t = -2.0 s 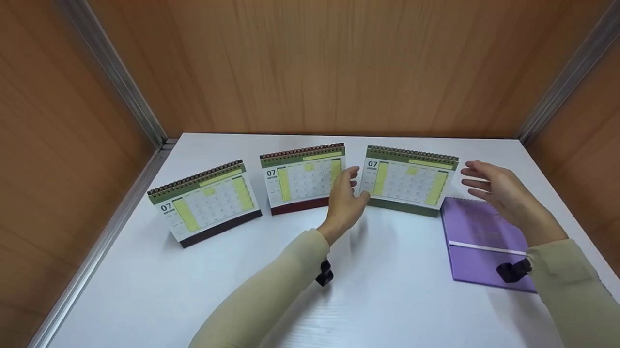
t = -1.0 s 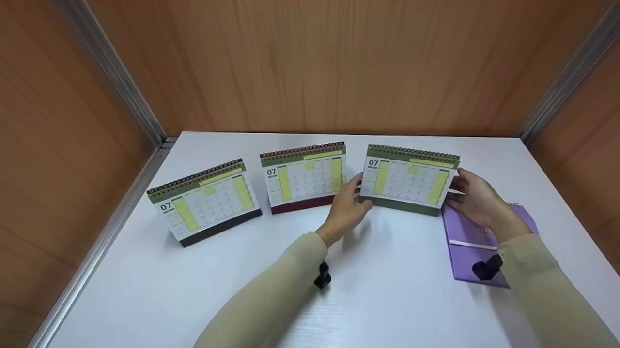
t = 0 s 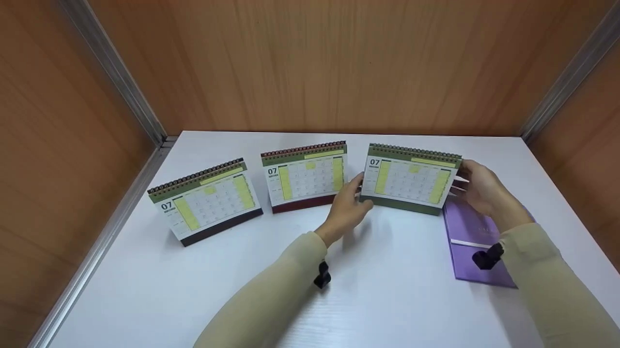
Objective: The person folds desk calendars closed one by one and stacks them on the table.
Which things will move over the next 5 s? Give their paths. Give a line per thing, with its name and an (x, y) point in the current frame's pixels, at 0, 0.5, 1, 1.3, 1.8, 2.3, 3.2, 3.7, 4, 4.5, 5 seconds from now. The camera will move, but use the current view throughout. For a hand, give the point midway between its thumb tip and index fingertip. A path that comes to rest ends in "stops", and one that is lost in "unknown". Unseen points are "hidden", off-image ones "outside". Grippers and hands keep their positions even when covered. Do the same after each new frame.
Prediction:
right hand: (447, 162) (449, 146) (452, 137) (455, 134) (461, 131) (464, 135) (467, 145) (469, 150) (466, 158) (460, 169) (458, 174)

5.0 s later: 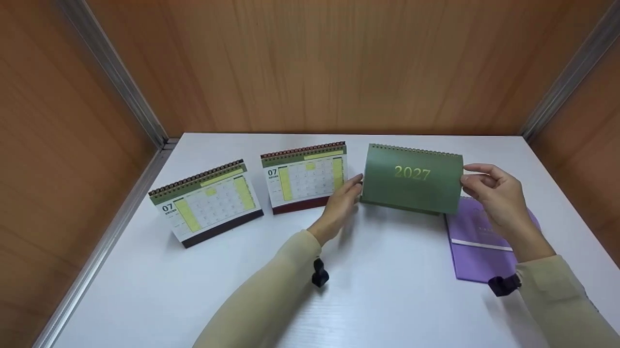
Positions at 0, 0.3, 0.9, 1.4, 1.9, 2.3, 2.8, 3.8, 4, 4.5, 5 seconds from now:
green desk calendar: (412, 180) (411, 180) (410, 180) (409, 179) (410, 180) (409, 180) (409, 180) (412, 180) (410, 182) (402, 191) (391, 205)
left hand: (357, 179) (357, 179) (358, 179) (359, 180) (361, 169) (364, 163) (363, 161) (363, 162) (360, 165) (350, 173) (338, 186)
right hand: (458, 174) (457, 175) (453, 181) (452, 181) (457, 168) (454, 166) (451, 169) (454, 167) (454, 168) (446, 174) (434, 184)

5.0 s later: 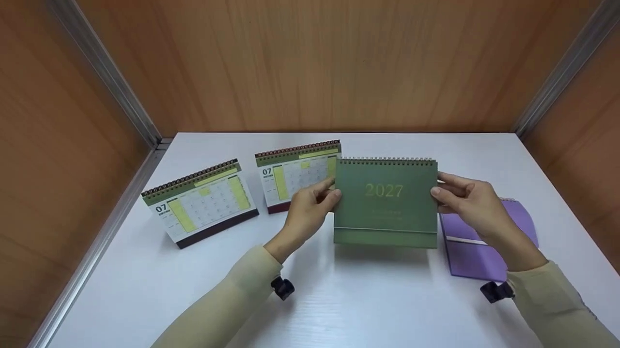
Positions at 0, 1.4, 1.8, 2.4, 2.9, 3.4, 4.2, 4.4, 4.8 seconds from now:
green desk calendar: (386, 203) (369, 234) (369, 237) (366, 240) (366, 241) stops
left hand: (333, 184) (322, 211) (322, 212) (321, 215) (323, 218) (324, 221) (325, 207) (335, 205) (341, 204)
right hand: (428, 182) (405, 208) (403, 211) (399, 214) (398, 216) (398, 220) (395, 207) (386, 205) (374, 209)

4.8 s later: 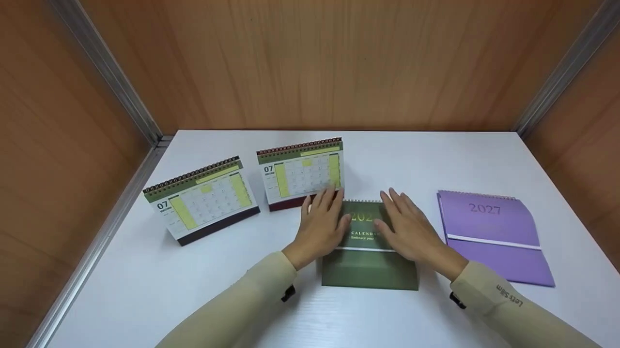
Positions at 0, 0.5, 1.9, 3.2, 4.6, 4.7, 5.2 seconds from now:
left hand: (342, 202) (348, 210) (349, 220) unknown
right hand: (375, 207) (370, 215) (366, 223) (366, 223) (404, 216) (407, 218) (411, 225)

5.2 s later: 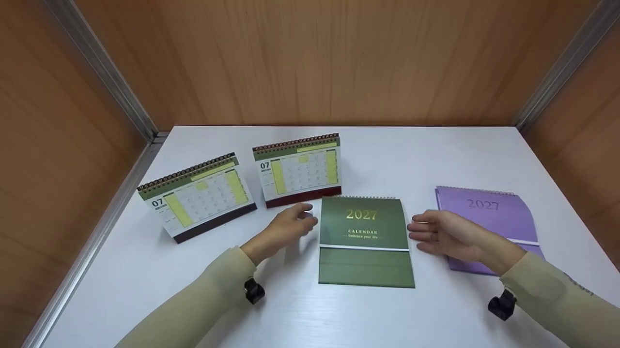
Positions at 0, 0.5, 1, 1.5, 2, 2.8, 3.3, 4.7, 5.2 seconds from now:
green desk calendar: (364, 240) (364, 240) (364, 240) (365, 240) (368, 238) (371, 229) (392, 225) (474, 222) (487, 226)
left hand: (311, 214) (315, 216) (314, 218) (315, 221) (320, 219) (323, 214) (343, 208) (421, 209) (437, 217)
right hand: (409, 221) (406, 221) (403, 221) (401, 221) (401, 217) (405, 209) (427, 205) (506, 204) (521, 210)

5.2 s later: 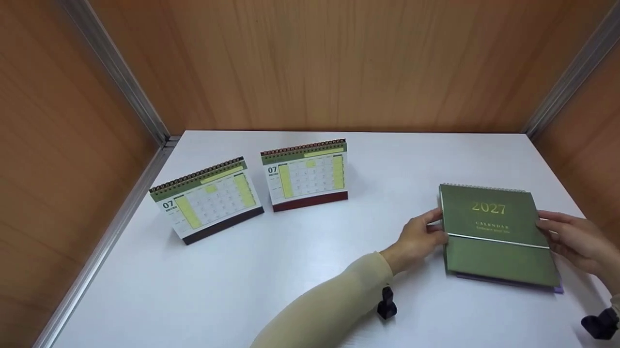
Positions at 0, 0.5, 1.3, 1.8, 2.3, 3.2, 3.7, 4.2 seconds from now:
left hand: (444, 223) (452, 228) (455, 231) (460, 239) (459, 235) (352, 189) (280, 165) (262, 160)

